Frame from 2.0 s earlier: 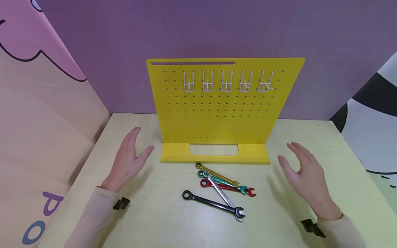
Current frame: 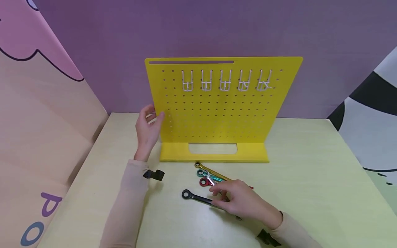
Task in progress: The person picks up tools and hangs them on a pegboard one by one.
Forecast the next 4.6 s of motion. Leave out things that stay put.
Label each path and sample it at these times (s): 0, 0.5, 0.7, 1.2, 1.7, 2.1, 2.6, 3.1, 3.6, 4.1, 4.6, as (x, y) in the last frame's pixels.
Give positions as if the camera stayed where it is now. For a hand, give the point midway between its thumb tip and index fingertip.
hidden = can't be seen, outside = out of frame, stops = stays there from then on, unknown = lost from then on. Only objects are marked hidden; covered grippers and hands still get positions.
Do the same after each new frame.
black combination wrench: (212, 203) (212, 203) (211, 202) (211, 204) (211, 201) (212, 199) (212, 197) (209, 189) (207, 178) (204, 164) (200, 153)
left hand: (167, 110) (173, 114) stops
right hand: (218, 196) (218, 201) (219, 202) (219, 205) (218, 201) (218, 197) (216, 191) (215, 186) (213, 180) (211, 164) (207, 155)

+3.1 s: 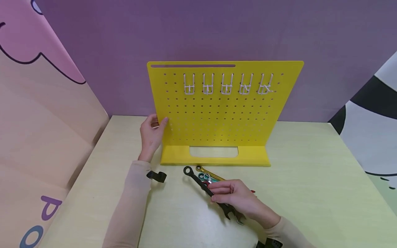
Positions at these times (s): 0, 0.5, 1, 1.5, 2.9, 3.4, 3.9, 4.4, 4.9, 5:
black combination wrench: (210, 192) (208, 181) (204, 167) (201, 155) (194, 135) (195, 127) (194, 122) (193, 120) stops
right hand: (216, 189) (214, 183) (212, 167) (208, 158) (202, 138) (202, 131) (201, 126) (201, 123) stops

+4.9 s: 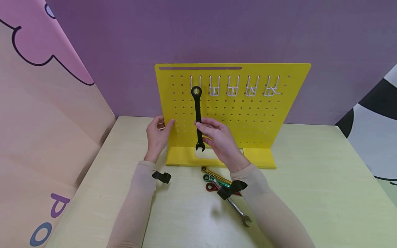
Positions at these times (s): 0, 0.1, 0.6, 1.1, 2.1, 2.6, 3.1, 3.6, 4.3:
black combination wrench: (198, 119) (199, 119) (198, 119) (198, 118) (198, 115) (198, 112) stops

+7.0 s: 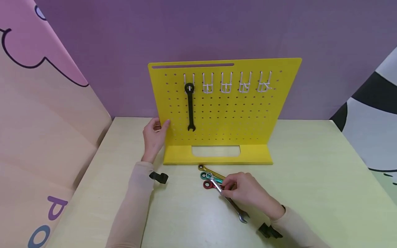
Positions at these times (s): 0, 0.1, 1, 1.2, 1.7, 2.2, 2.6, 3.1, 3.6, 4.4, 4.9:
silver combination wrench: (225, 196) (225, 196) (225, 195) (225, 195) (226, 193) (222, 185) (223, 181) (223, 180) (223, 180) (226, 171) (224, 163)
right hand: (228, 190) (228, 192) (229, 193) (229, 194) (230, 191) (226, 183) (227, 178) (227, 175) (228, 174) (231, 165) (229, 157)

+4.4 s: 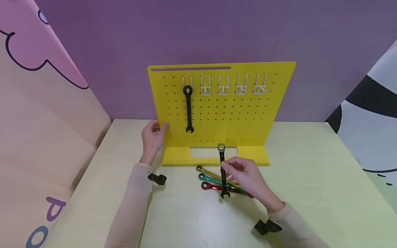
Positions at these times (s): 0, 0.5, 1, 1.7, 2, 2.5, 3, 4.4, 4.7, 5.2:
silver combination wrench: (223, 171) (222, 164) (222, 155) (218, 145) (216, 143) (215, 139) (213, 137) (208, 126) (207, 123) (206, 120)
right hand: (228, 165) (227, 157) (227, 149) (223, 138) (223, 136) (221, 132) (220, 129) (214, 117) (214, 114) (213, 111)

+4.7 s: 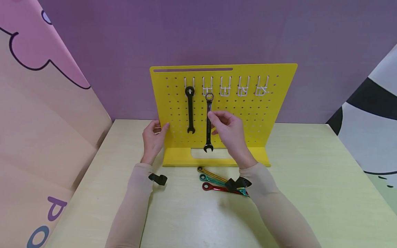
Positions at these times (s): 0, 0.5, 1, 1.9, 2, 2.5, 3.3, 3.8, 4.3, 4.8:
silver combination wrench: (209, 123) (208, 120) (208, 118) (207, 116) (207, 115) (208, 112) stops
right hand: (216, 115) (215, 112) (214, 109) (213, 108) (213, 107) (214, 108) (213, 114) (213, 119) (215, 128) (218, 140)

